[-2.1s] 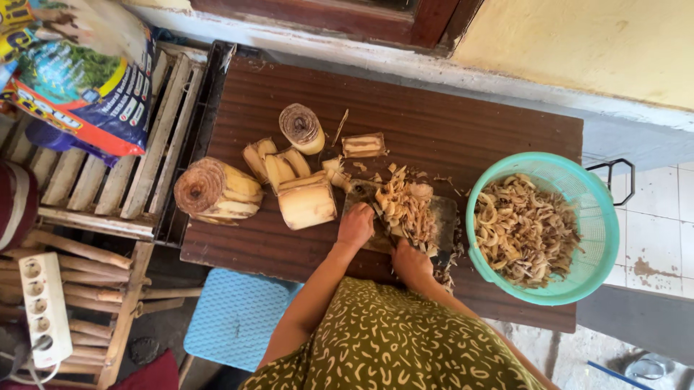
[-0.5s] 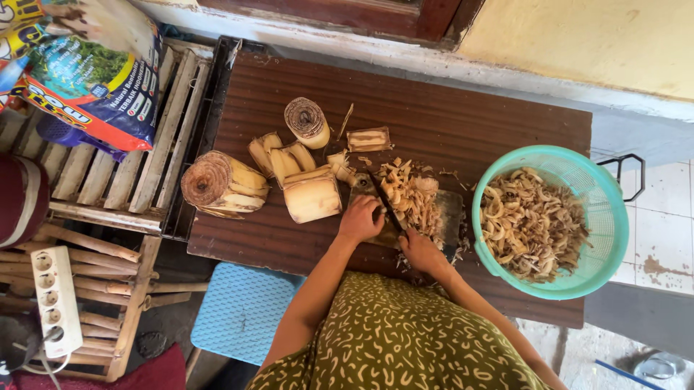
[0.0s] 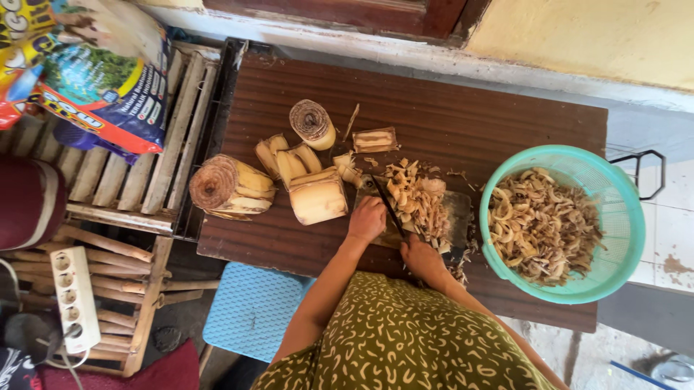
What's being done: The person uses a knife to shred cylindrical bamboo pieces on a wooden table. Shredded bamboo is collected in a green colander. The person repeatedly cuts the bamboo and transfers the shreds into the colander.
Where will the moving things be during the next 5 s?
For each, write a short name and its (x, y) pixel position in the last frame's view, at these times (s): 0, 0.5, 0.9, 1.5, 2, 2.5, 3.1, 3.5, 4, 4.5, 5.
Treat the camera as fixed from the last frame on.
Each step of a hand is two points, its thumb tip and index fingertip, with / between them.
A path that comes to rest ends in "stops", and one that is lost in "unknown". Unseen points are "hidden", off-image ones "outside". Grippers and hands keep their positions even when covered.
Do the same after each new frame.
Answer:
ragged tan bamboo piece: (351, 175) (351, 175) (351, 175) (353, 178) (375, 206) (380, 213) (378, 209) stops
left hand: (382, 209)/(381, 211) (381, 207)/(378, 208) (376, 202)/(378, 202) (368, 195)/(366, 201) (392, 223)/(378, 205) (384, 220)/(377, 213) (379, 213)/(377, 204) (377, 209)/(373, 205) (378, 213)/(379, 214) stops

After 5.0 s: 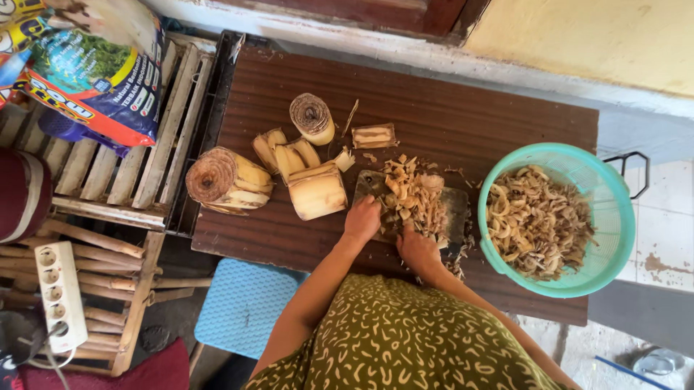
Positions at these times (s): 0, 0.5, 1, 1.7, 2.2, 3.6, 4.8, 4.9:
right hand: (399, 237)/(410, 232) (392, 226)/(405, 215) (392, 232)/(404, 233) (390, 234)/(404, 235) (395, 238)/(405, 237) (393, 219)/(404, 220) stops

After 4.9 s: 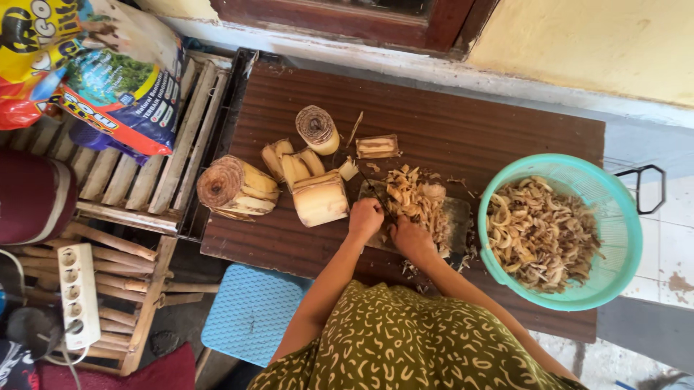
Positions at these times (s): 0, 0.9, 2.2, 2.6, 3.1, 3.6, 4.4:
right hand: (393, 226)/(404, 225) (399, 241)/(408, 243) (402, 239)/(413, 239) (411, 255)/(424, 254) (406, 240)/(418, 234) (394, 231)/(406, 229) (397, 232)/(405, 230)

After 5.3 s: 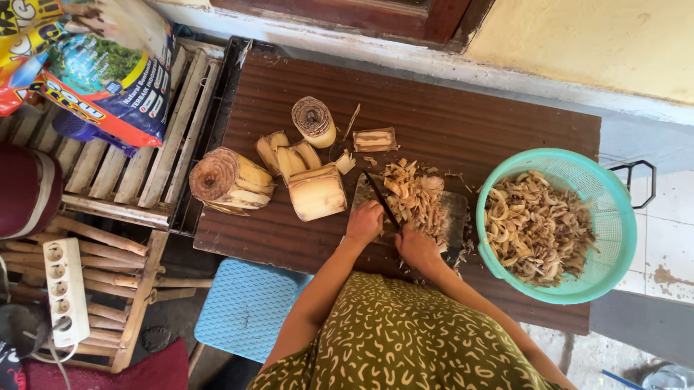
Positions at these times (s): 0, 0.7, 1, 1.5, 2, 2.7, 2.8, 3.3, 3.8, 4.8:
small pale bamboo chunk: (345, 164) (345, 164) (344, 157) (356, 161) (377, 206) (380, 208) (379, 208) (378, 208) (378, 208) (376, 200)
left hand: (381, 213)/(380, 214) (362, 181)/(362, 180) (351, 165)/(345, 147) (359, 165)/(360, 157) (378, 207)/(378, 199) (376, 210)/(379, 204) (375, 211)/(379, 206) (376, 219)/(377, 214) (377, 214)/(378, 212) (374, 207)/(375, 203)

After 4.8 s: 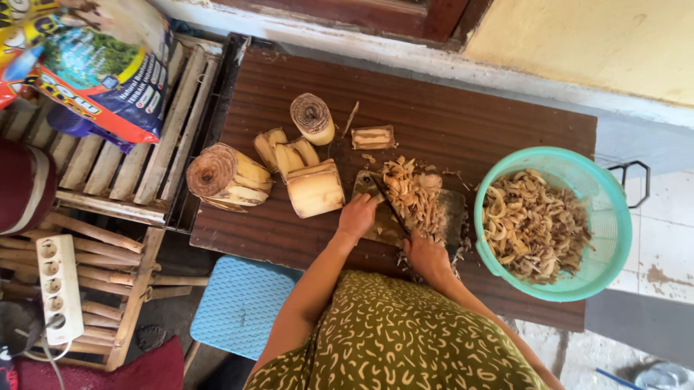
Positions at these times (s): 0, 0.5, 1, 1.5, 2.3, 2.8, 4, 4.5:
right hand: (406, 241)/(418, 239) (395, 237)/(407, 239) (410, 248)/(422, 247) (403, 243)/(415, 237) (398, 240)/(409, 240) (405, 253)/(413, 253) (392, 235)/(403, 235) (403, 248)/(414, 248)

